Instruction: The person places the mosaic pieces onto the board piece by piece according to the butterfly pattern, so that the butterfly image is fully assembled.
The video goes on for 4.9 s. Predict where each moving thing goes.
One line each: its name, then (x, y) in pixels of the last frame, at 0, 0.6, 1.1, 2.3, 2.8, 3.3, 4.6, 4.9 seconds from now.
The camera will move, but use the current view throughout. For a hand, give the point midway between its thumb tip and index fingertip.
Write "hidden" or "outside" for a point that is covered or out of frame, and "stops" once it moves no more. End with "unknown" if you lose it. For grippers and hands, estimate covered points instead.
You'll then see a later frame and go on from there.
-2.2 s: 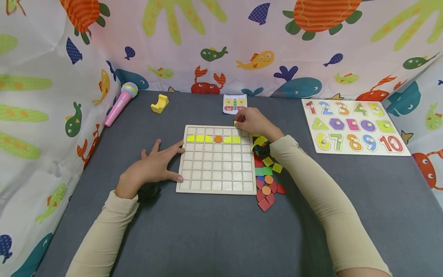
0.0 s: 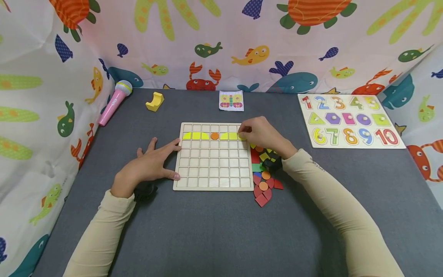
yellow square tile: hidden (253, 129) (252, 129) (249, 111) (221, 115) (199, 130) (185, 145) (185, 145)
right hand: (241, 134) (254, 122) (254, 125) (252, 108) (224, 112) (201, 127) (188, 142) (190, 141)

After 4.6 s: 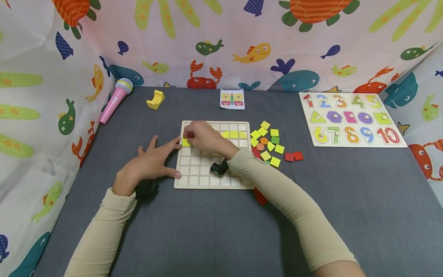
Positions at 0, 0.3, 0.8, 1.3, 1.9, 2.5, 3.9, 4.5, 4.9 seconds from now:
orange round tile: (264, 141) (264, 141) (264, 141) (264, 141) (264, 141) (264, 141) (215, 122) (198, 140) (197, 143)
right hand: (189, 140) (191, 139) (211, 128) (243, 123) (263, 136) (264, 142) (218, 122) (200, 138) (200, 140)

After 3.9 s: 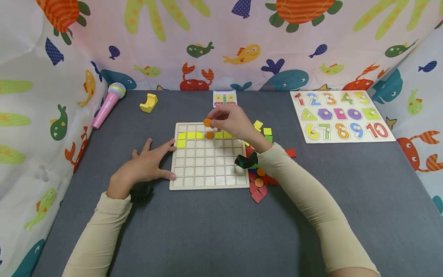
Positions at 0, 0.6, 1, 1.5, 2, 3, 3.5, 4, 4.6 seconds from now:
orange round tile: (208, 122) (191, 141) stops
yellow square tile: (258, 125) (258, 125) (258, 125) (258, 125) (258, 125) (258, 124) (258, 124) (253, 118) (225, 120)
right hand: (211, 122) (194, 139) (193, 141) (193, 142) (207, 128) (256, 116) (259, 124) (255, 115) (227, 118)

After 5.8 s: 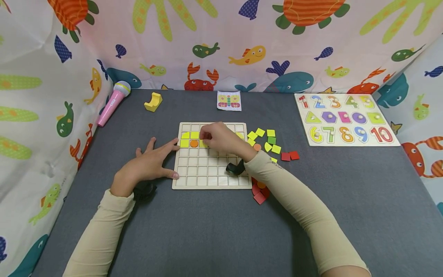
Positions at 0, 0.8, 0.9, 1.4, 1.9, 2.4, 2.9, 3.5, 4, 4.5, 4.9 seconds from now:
green square tile: (271, 140) (271, 140) (271, 140) (271, 140) (271, 140) (271, 139) (271, 140) (256, 128) (229, 127) (213, 136) (211, 144)
right hand: (204, 141) (213, 138) (219, 136) (253, 132) (273, 136) (271, 140) (272, 139) (257, 127) (230, 125) (216, 134) (212, 141)

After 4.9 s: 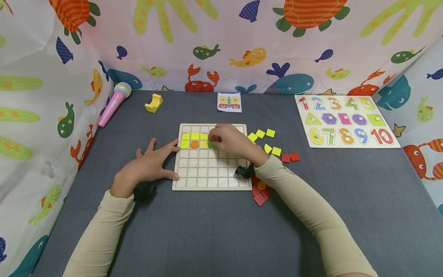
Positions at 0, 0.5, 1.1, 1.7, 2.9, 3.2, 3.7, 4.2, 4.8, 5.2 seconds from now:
yellow square tile: (271, 133) (271, 133) (271, 133) hidden (271, 133) (271, 131) (255, 125) (235, 131) (224, 141) (222, 145)
right hand: (212, 142) (214, 142) (216, 145) (242, 128) (272, 132) (273, 129) (258, 123) (239, 128) (226, 138) (223, 141)

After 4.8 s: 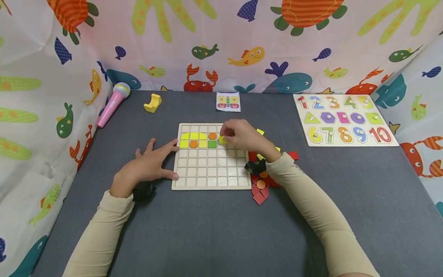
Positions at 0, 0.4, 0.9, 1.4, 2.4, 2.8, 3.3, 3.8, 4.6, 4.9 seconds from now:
orange round tile: hidden hidden hidden hidden (256, 147) (256, 147) (254, 136) (242, 134) (231, 143) (231, 144)
right hand: (225, 138) (222, 141) (223, 142) (227, 142) (256, 147) (257, 148) (256, 135) (244, 133) (233, 141) (233, 142)

